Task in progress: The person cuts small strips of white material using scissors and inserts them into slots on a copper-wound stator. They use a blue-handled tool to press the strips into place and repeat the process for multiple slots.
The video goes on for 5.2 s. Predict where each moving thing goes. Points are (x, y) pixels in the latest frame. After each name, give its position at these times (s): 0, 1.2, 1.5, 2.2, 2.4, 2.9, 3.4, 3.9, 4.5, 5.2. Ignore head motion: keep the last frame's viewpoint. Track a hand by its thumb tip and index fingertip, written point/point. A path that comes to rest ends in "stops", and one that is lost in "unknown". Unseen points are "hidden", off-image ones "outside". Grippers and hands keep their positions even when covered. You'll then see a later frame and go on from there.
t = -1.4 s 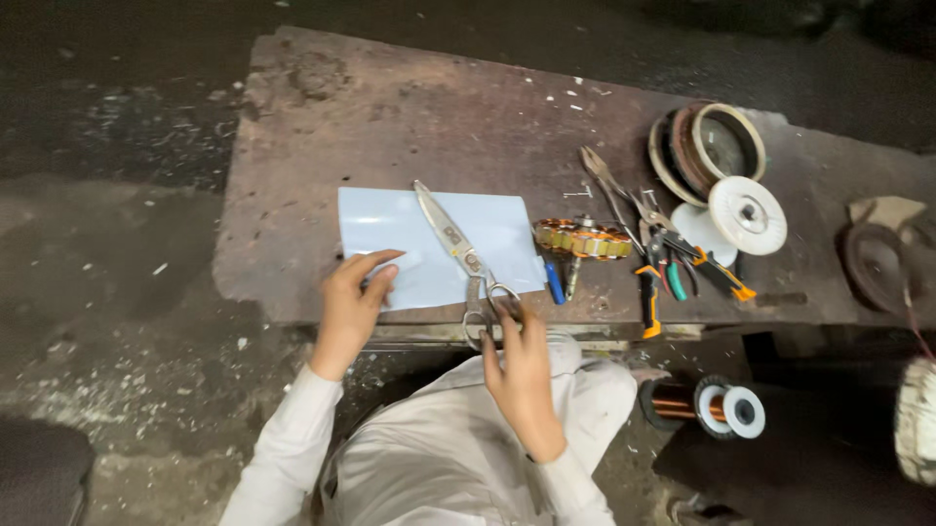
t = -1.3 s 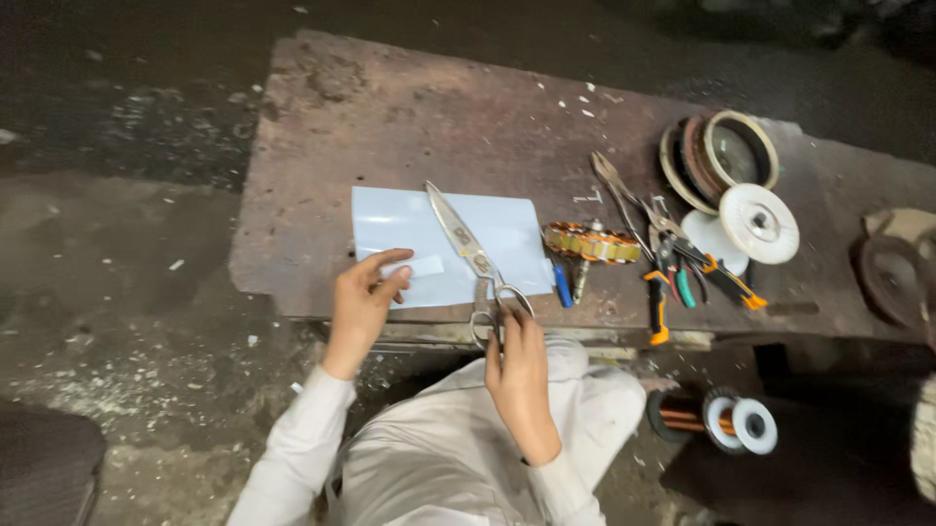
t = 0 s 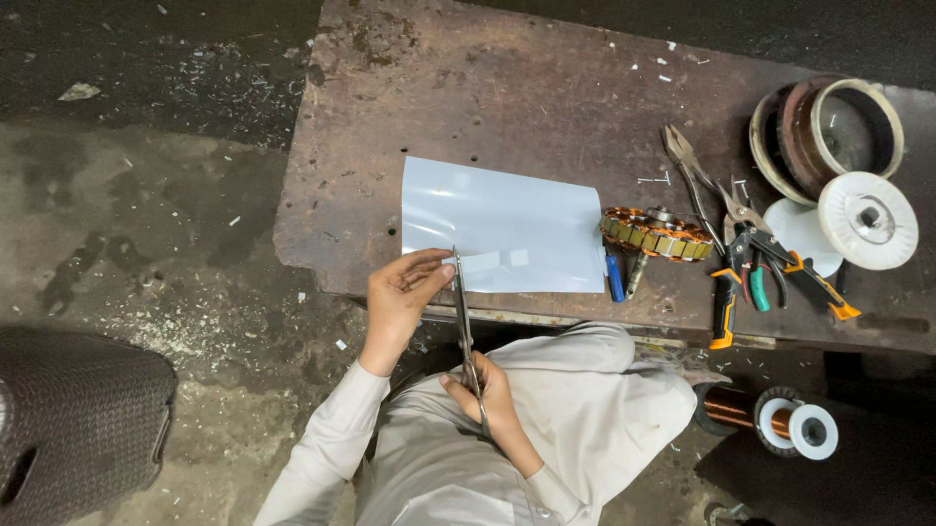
large metal scissors: (467, 339) (526, 238) (515, 234) stops
blue-handled screwdriver: (614, 278) (614, 278) (614, 278) (614, 278) (614, 278) (614, 278) (614, 278) (614, 278) (614, 278) (593, 268)
small white insulation strip: (459, 264) (473, 261) (505, 274) (531, 312) (533, 312) (520, 305) (547, 294) (556, 311) (563, 319) (591, 225)
left hand: (448, 270)/(447, 253) (471, 268)/(470, 252) (498, 275)/(501, 264) (518, 312)/(523, 305) (520, 312)/(522, 308) (508, 299)/(512, 291) (528, 298)/(538, 281) (535, 310)/(544, 301) (547, 315)/(551, 308) (586, 232)/(597, 217)
right hand: (443, 378)/(468, 384) (528, 297)/(549, 276) (521, 295)/(532, 275) (534, 315)/(536, 307) (532, 316)/(534, 307) (526, 315)/(527, 305) (552, 308)/(558, 302) (565, 320)/(572, 314) (567, 328)/(576, 321) (581, 286)/(598, 278)

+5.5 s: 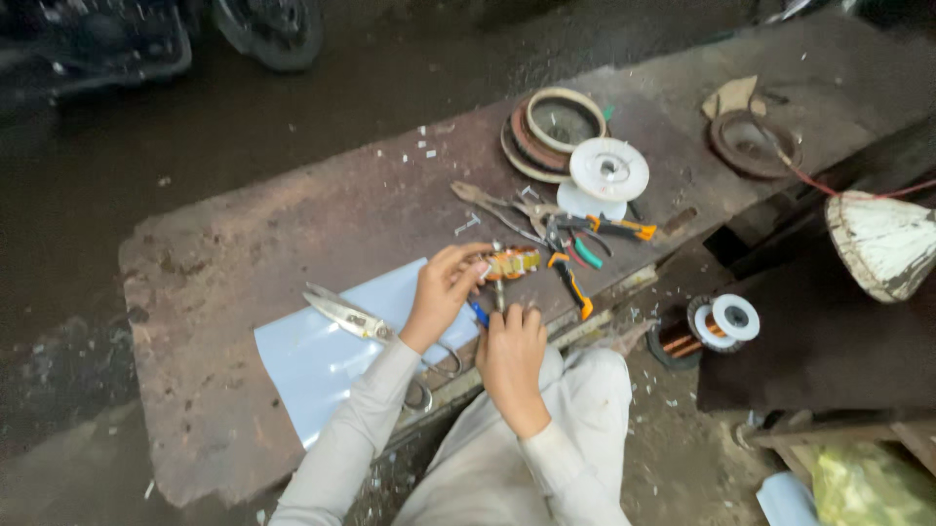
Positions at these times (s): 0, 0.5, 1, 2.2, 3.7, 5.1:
blue-handled screwdriver: (481, 314) (587, 320) (582, 298) (562, 323) (601, 313) (482, 326)
small white insulation strip: (484, 269) (501, 272) (502, 275) hidden (488, 280) (480, 269)
left hand: (484, 267)/(490, 254) (501, 265)/(509, 263) (502, 271)/(511, 269) (505, 294)/(507, 269) (510, 292)/(506, 266) (481, 274)/(494, 242)
right hand: (487, 334)/(494, 326) (578, 324)/(597, 312) (571, 300)/(597, 295) (547, 321)/(571, 324) (591, 310)/(615, 313) (487, 287)/(498, 267)

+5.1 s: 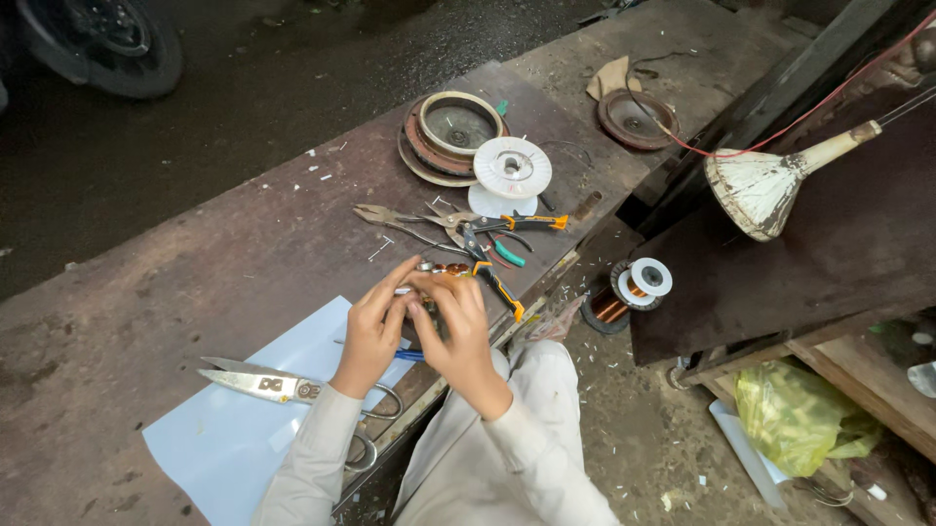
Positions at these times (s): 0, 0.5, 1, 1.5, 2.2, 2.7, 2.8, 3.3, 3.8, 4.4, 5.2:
copper-wound stator: (434, 281) (424, 287) (436, 285) (437, 290) (444, 285) (443, 285) (441, 286) (439, 297) (435, 311) (433, 307) (438, 296)
blue-handled screwdriver: (409, 355) (409, 355) (409, 355) (409, 355) (409, 355) (409, 355) (409, 355) (409, 355) (409, 355) (409, 355) (487, 354)
small white insulation strip: (402, 291) (430, 280) (457, 298) (452, 307) (451, 298) (450, 299) (447, 299) (442, 310) (442, 313) (442, 308) hidden
left hand: (405, 294)/(412, 259) (418, 301)/(409, 261) (435, 307)/(429, 274) (438, 309)/(430, 282) (443, 305)/(438, 277) (440, 308)/(436, 277) (439, 309)/(434, 277) (440, 321)/(425, 282) (440, 322)/(424, 290) (441, 319)/(426, 287) (431, 316)/(417, 285)
right hand: (414, 308)/(420, 287) (439, 284)/(440, 275) (467, 304)/(469, 294) (467, 321)/(461, 311) (455, 314)/(453, 307) (458, 321)/(448, 303) (453, 322)/(442, 303) (436, 331)/(446, 274) (434, 337)/(446, 287) (435, 329)/(449, 284) (488, 369)/(501, 358)

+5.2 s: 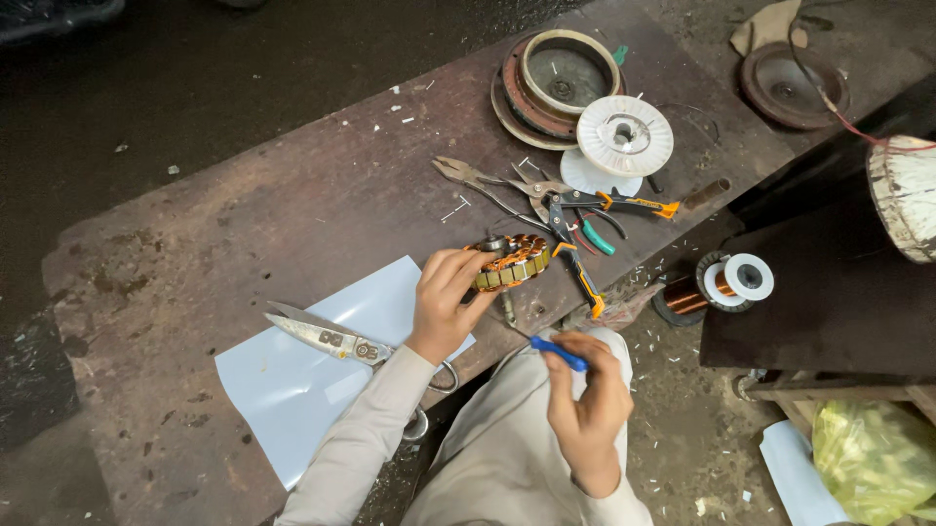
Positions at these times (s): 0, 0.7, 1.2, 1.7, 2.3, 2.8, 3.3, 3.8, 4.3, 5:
large metal scissors: (361, 349) (361, 349) (361, 349) (361, 349) (361, 349) (361, 349) (361, 349) (381, 351) (429, 387) (425, 425)
copper-wound stator: (507, 264) (500, 270) (500, 270) (500, 270) (497, 267) (491, 268) (489, 271) stops
blue-handled screwdriver: (557, 352) (573, 328) (568, 327) (573, 325) (554, 351) (474, 319) (480, 315) (478, 324) stops
small white insulation strip: (345, 387) (345, 387) (345, 387) (345, 387) hidden hidden hidden hidden (356, 415) (349, 397)
left hand: (497, 288)/(489, 253) (514, 308)/(502, 263) (511, 306)/(506, 264) (507, 303)/(503, 268) (498, 292)/(497, 258) (482, 270)/(482, 244) (471, 274)/(468, 240) (405, 433)/(365, 366) (369, 415)/(369, 401) (340, 399)/(343, 383)
right hand: (550, 357)/(567, 350) (578, 345)/(600, 345) (563, 339)/(587, 336) (575, 336)/(590, 335) (556, 348)/(564, 341) (485, 339)/(482, 326) (467, 337)/(476, 324) (442, 404)/(438, 368) (445, 427)/(476, 423) (438, 484)/(444, 463)

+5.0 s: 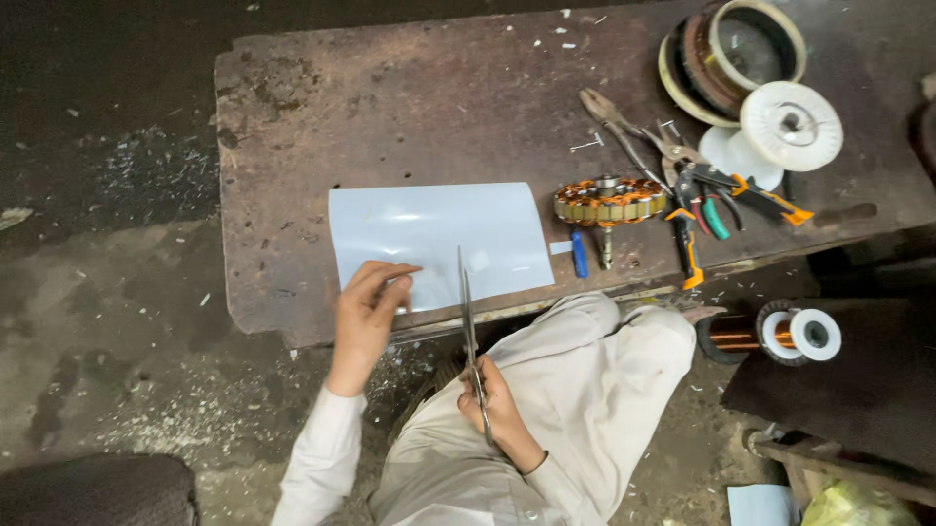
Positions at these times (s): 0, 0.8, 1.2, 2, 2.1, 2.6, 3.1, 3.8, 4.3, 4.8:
large metal scissors: (469, 336) (470, 357) (470, 354) (470, 339) (471, 338) (474, 325) (467, 205) (452, 220) stops
small white insulation strip: (426, 278) (455, 296) (454, 291) (467, 262) (468, 260) (453, 252) (464, 254) (496, 257) (503, 260) (508, 274)
left hand: (410, 281)/(416, 270) (451, 306)/(448, 292) (451, 302)/(448, 288) (469, 266)/(467, 252) (470, 264)/(468, 248) (457, 251)/(454, 237) (465, 248)/(465, 236) (486, 267)/(488, 254) (492, 265)/(494, 257) (497, 270)/(499, 251)
right hand: (455, 395)/(465, 381) (451, 398)/(473, 402) (450, 392)/(467, 394) (447, 363)/(463, 359) (446, 363)/(464, 359) (472, 352)/(493, 354) (498, 220)/(514, 199) (508, 250)/(506, 235) (510, 256)/(513, 243) (520, 257)/(521, 241)

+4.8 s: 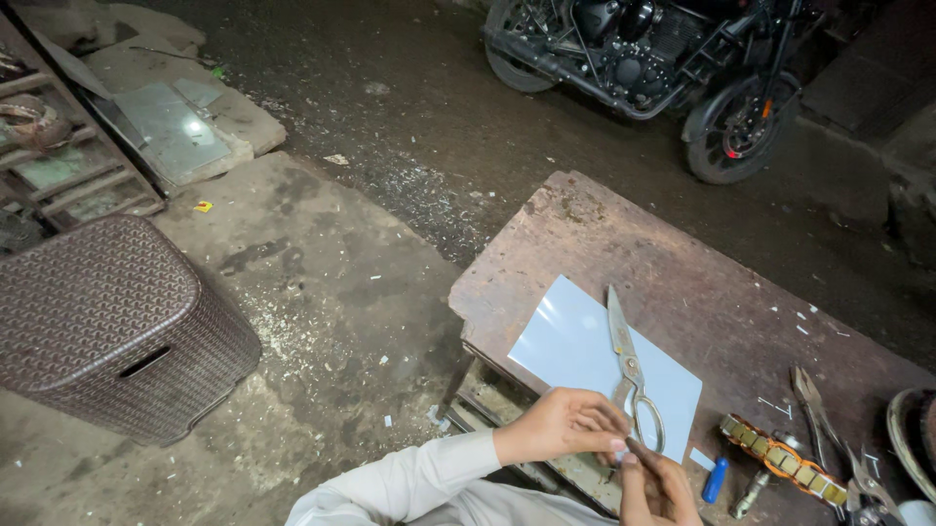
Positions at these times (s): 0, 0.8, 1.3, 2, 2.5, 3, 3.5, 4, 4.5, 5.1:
copper-wound stator: (782, 459) (782, 459) (782, 459) (776, 476) (785, 481) (787, 482) (787, 482) (788, 481) (780, 478) (776, 478)
small white insulation strip: (620, 454) (634, 453) (682, 476) (769, 518) (767, 521) (775, 520) (775, 512) (775, 511) (760, 502) (754, 497)
left hand: (615, 441)/(626, 429) (622, 451)/(629, 446) (621, 504)/(620, 498) (742, 502)/(771, 479) (745, 506)/(772, 484) (753, 506)/(781, 486) (752, 504)/(784, 487) (752, 503)/(785, 487) (740, 490)/(770, 475) (738, 488)/(771, 474)
right hand: (628, 457)/(637, 445) (633, 457)/(643, 453) (623, 522)/(640, 503) outside outside outside outside/(778, 524) (761, 519)/(768, 524) (746, 503)/(752, 513) (740, 498)/(747, 504)

